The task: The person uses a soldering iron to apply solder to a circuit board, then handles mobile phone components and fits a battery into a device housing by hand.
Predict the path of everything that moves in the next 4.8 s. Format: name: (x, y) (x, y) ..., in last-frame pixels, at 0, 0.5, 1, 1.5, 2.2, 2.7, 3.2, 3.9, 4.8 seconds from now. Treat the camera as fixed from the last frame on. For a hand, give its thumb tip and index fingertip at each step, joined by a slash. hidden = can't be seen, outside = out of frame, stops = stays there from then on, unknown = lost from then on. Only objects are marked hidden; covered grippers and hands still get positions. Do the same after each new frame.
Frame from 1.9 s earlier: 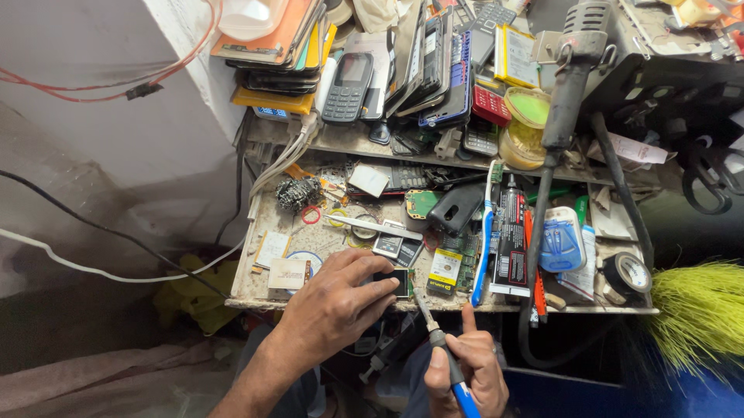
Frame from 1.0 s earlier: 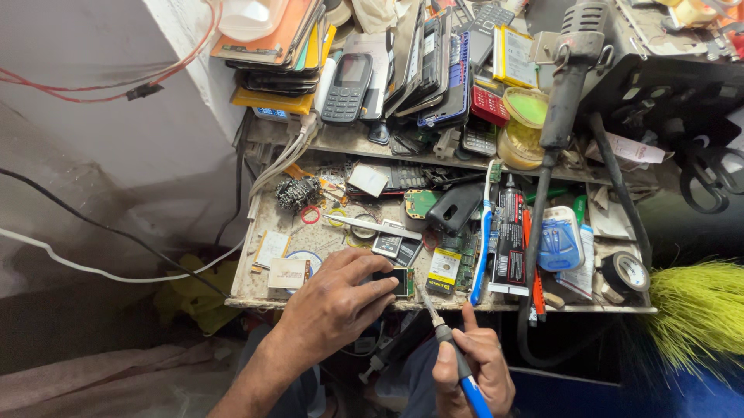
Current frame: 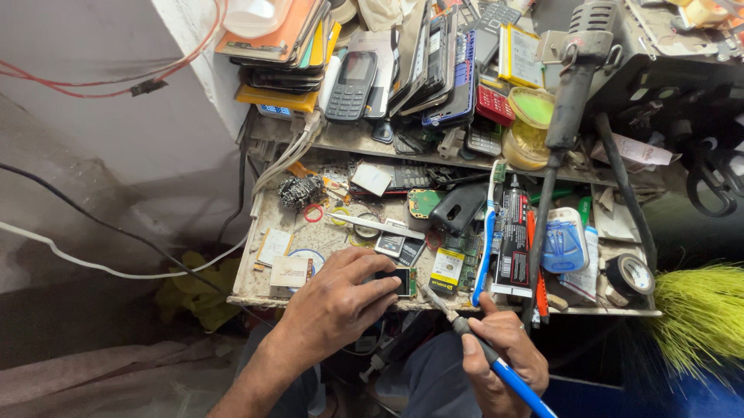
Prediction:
blue-handled soldering iron: (482, 347) (480, 348) (474, 349) (472, 349) stops
right hand: (465, 336)/(473, 324) (464, 338)/(471, 325) (457, 341)/(466, 326) (456, 341)/(464, 327) (451, 345)/(464, 330) stops

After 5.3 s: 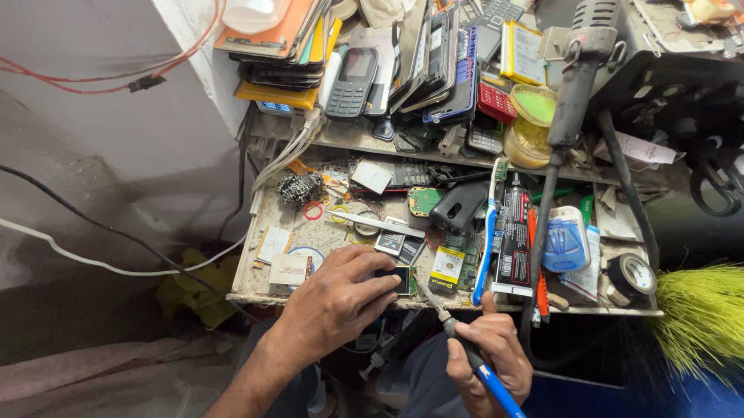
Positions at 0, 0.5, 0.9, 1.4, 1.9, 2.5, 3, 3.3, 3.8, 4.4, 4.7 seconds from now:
blue-handled soldering iron: (468, 349) (469, 348) (469, 347) (468, 347) (473, 347) (481, 349) (499, 345) stops
right hand: (451, 341)/(460, 326) (449, 340)/(460, 325) (449, 339)/(459, 325) (449, 338)/(458, 324) (454, 339)/(464, 326) (462, 341)/(471, 328) (477, 337)/(485, 317) (470, 332)/(479, 314) stops

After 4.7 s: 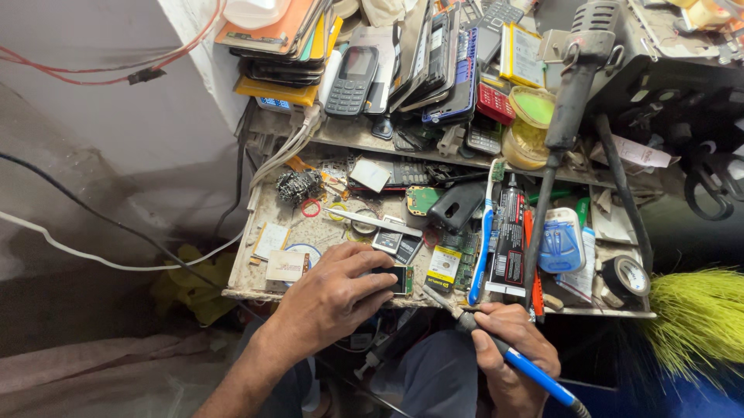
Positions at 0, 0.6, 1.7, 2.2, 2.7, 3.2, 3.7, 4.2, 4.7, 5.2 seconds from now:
blue-handled soldering iron: (498, 344) (482, 345) (479, 345) (478, 345) (478, 345) (481, 345) (483, 345) stops
right hand: (472, 333)/(480, 316) (458, 339)/(469, 319) (451, 342)/(463, 324) (452, 341)/(463, 323) (454, 340)/(464, 320) (456, 340)/(466, 321) (457, 341)/(467, 320) (458, 337)/(469, 318) stops

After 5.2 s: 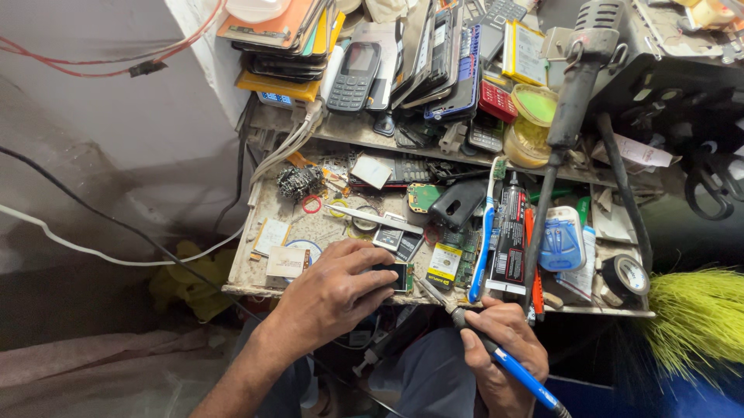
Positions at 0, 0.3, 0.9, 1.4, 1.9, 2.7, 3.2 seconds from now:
blue-handled soldering iron: (487, 343) (486, 342) (484, 341) (489, 343) (495, 344) (494, 343) (456, 363)
right hand: (460, 333)/(469, 314) (459, 332)/(468, 313) (455, 332)/(466, 313) (461, 332)/(471, 313) (469, 334)/(476, 313) (465, 330)/(475, 311) (439, 360)/(453, 343)

